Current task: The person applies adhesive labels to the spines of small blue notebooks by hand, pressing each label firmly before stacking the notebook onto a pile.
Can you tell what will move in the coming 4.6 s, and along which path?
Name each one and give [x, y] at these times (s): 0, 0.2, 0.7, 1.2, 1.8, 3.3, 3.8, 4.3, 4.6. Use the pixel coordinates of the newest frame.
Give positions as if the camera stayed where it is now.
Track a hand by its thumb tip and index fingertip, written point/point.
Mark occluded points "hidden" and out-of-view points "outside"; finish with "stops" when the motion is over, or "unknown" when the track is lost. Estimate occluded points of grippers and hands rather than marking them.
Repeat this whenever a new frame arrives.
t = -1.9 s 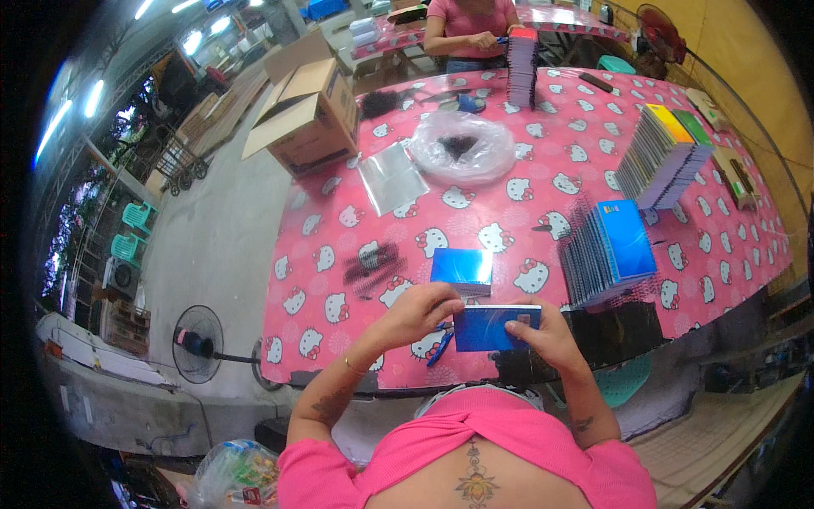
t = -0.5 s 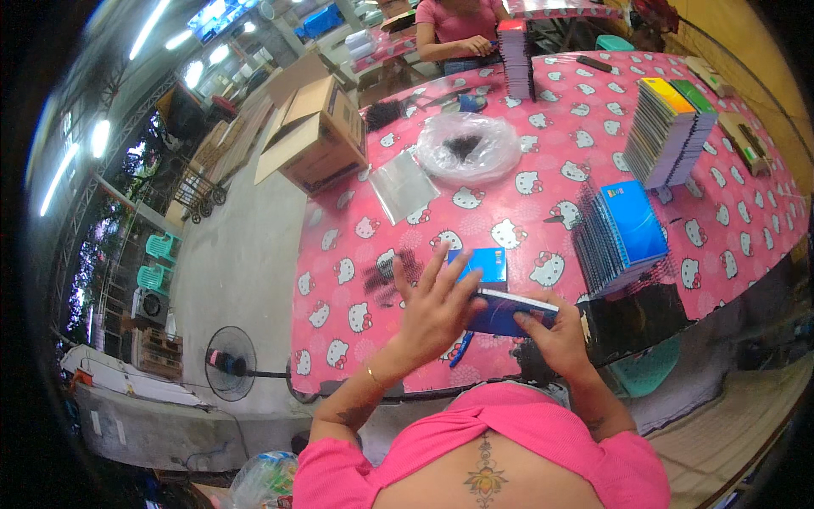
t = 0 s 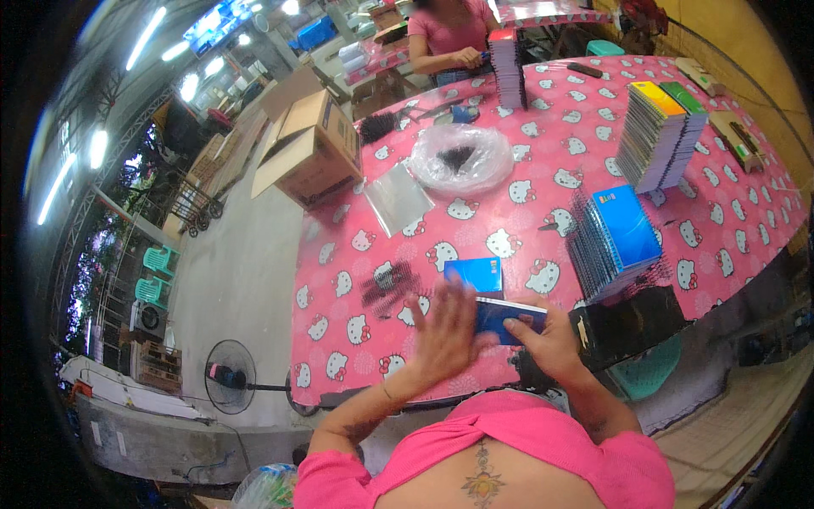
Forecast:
small blue notebook: [505, 321] [499, 316] [499, 309] [494, 307] [491, 301] [514, 330] [513, 330] [617, 207] [624, 224]
blue-handled pliers: [447, 352] [447, 352] [447, 352] [447, 352] [447, 352] [489, 344] [446, 348] stops
black spiral binding coil: [432, 291] [452, 289] [453, 280] [453, 275] [482, 286] hidden hidden hidden hidden
left hand: [497, 341]/[472, 289] [503, 354]/[485, 299] [514, 350]/[495, 289] [528, 342]/[507, 276] [532, 348]/[514, 286] [477, 336]/[490, 338] [488, 337]/[492, 316] [599, 232]/[587, 193] [624, 240]/[612, 211]
right hand: [509, 321]/[510, 305] [506, 322]/[503, 303] [507, 319]/[502, 299] [504, 320]/[497, 300] [504, 312]/[509, 266] [508, 325]/[514, 318] [511, 325]/[516, 317] [660, 246]/[660, 230] [657, 246]/[652, 231]

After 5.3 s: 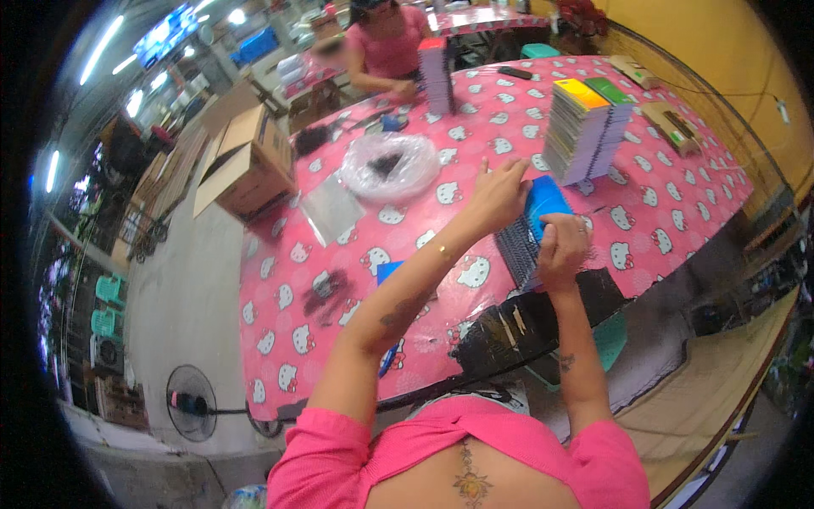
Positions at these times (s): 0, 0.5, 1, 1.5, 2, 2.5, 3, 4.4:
small blue notebook: [392, 272] [401, 278] [440, 330] [437, 324] [439, 322] [438, 320] [449, 347] [446, 336]
black spiral binding coil: hidden hidden [332, 301] [374, 325] [371, 320] [388, 331] [408, 345] [403, 325]
left hand: [523, 188]/[521, 172] [412, 313]/[415, 293] [343, 302]/[337, 292] [396, 329]/[394, 320] [395, 327]/[392, 316] [397, 325]/[393, 312] [414, 352]/[408, 336] [417, 387]/[412, 374]
right hand: [548, 226]/[544, 220] [451, 305]/[452, 281] [449, 328]/[448, 315] [448, 327]/[442, 318] [449, 323]/[444, 313] [451, 325]/[445, 317] [461, 349]/[453, 339] [453, 334]/[460, 313]

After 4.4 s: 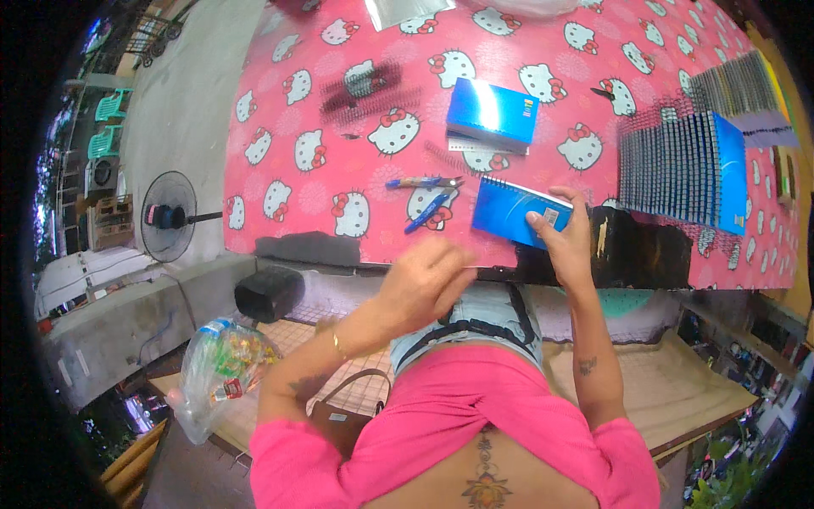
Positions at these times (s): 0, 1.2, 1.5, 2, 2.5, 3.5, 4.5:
black spiral binding coil: [468, 172] [470, 176] [470, 176] [470, 176] [470, 176] [470, 176] [484, 183]
left hand: [469, 282]/[468, 260] [487, 329]/[495, 308] [476, 333]/[490, 309] [497, 337]/[510, 329] [504, 335]/[504, 325] [457, 322]/[458, 313] [502, 197]/[504, 185]
right hand: [532, 217]/[550, 193] [502, 344]/[502, 337] [503, 347]/[503, 339] [508, 356]/[501, 346] [504, 352]/[510, 349] [520, 332]/[512, 318] [542, 230]/[550, 206]

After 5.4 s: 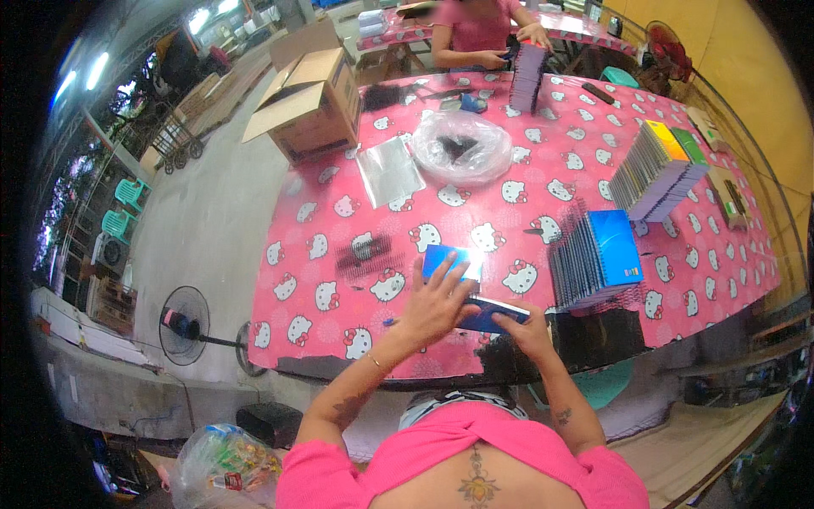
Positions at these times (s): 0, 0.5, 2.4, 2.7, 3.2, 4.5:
small blue notebook: [491, 317] [482, 307] [473, 310] [471, 314] [471, 313] [616, 246]
blue-handled pliers: [394, 322] [394, 322] [394, 322] [394, 322] [434, 324] [375, 320]
black spiral binding coil: [448, 291] [435, 276] hidden hidden hidden hidden
left hand: [475, 314]/[472, 283] [477, 325]/[461, 273] [459, 315]/[463, 299] [443, 320]/[439, 298] [429, 320]/[443, 324] [441, 292]/[443, 274]
right hand: [495, 317]/[493, 304] [481, 305]/[480, 288] [470, 311]/[468, 300] [463, 315]/[464, 304] [463, 308]/[465, 301] [632, 241]/[641, 229]

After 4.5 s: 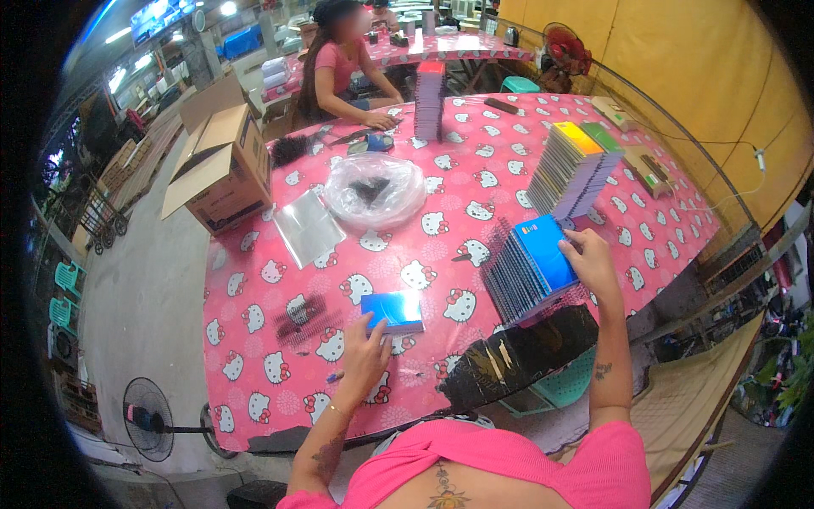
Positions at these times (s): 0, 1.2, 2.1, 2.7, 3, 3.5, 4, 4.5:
small blue notebook: [392, 309] [420, 352] [426, 352] [421, 353] [419, 346] [424, 344] [421, 338] [416, 330]
black spiral binding coil: hidden [320, 325] [357, 344] [348, 341] [343, 339] [355, 334] [384, 320] [366, 315]
left hand: [387, 341]/[383, 323] [346, 330]/[343, 321] [383, 351]/[382, 336] [388, 355]/[383, 342] [388, 343]/[383, 336] [408, 336]/[378, 295] [427, 372]/[404, 327] [434, 357]/[413, 307]
right hand: [562, 244]/[568, 230] [429, 353]/[423, 342] [435, 353]/[429, 341] [432, 355]/[423, 339] [431, 348]/[424, 335] [431, 345]/[428, 332] [427, 343]/[425, 326] [426, 338]/[422, 325]

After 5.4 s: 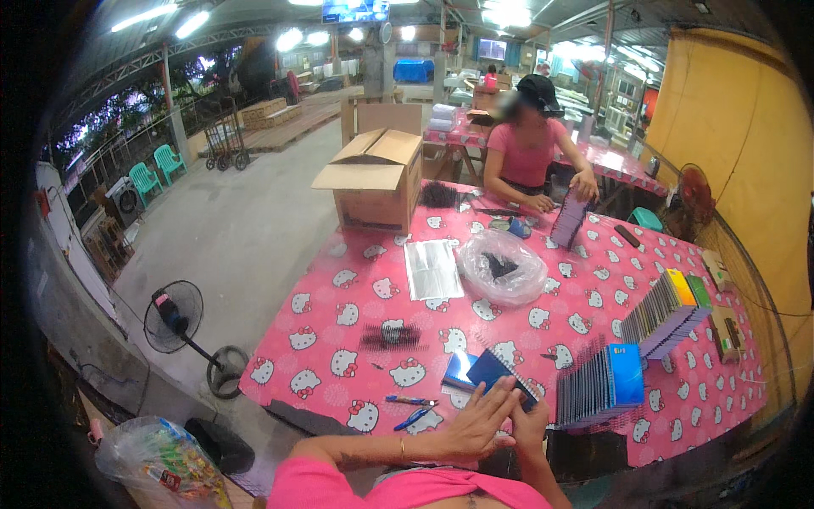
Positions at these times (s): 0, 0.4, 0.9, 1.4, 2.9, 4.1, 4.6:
small blue notebook: [502, 382] [478, 405] [473, 415] [474, 414] [637, 370] [626, 376] [626, 376]
small blue notebook: [462, 369] [462, 369] [462, 369] [462, 369] [462, 369] [475, 371] [478, 423]
blue-handled pliers: [415, 408] [415, 408] [415, 408] [457, 404] [399, 394] stops
left hand: [514, 440]/[515, 389] [472, 409]/[481, 402] [439, 411]/[442, 393] [442, 415]/[450, 423] [624, 386]/[627, 359] [462, 395]/[478, 382] [443, 387]/[443, 367]
right hand: [506, 398]/[512, 383] [491, 407]/[490, 394] [478, 416]/[479, 404] [477, 412]/[479, 404] [648, 379]/[657, 361] [505, 412]/[516, 391] [483, 425]/[488, 418]

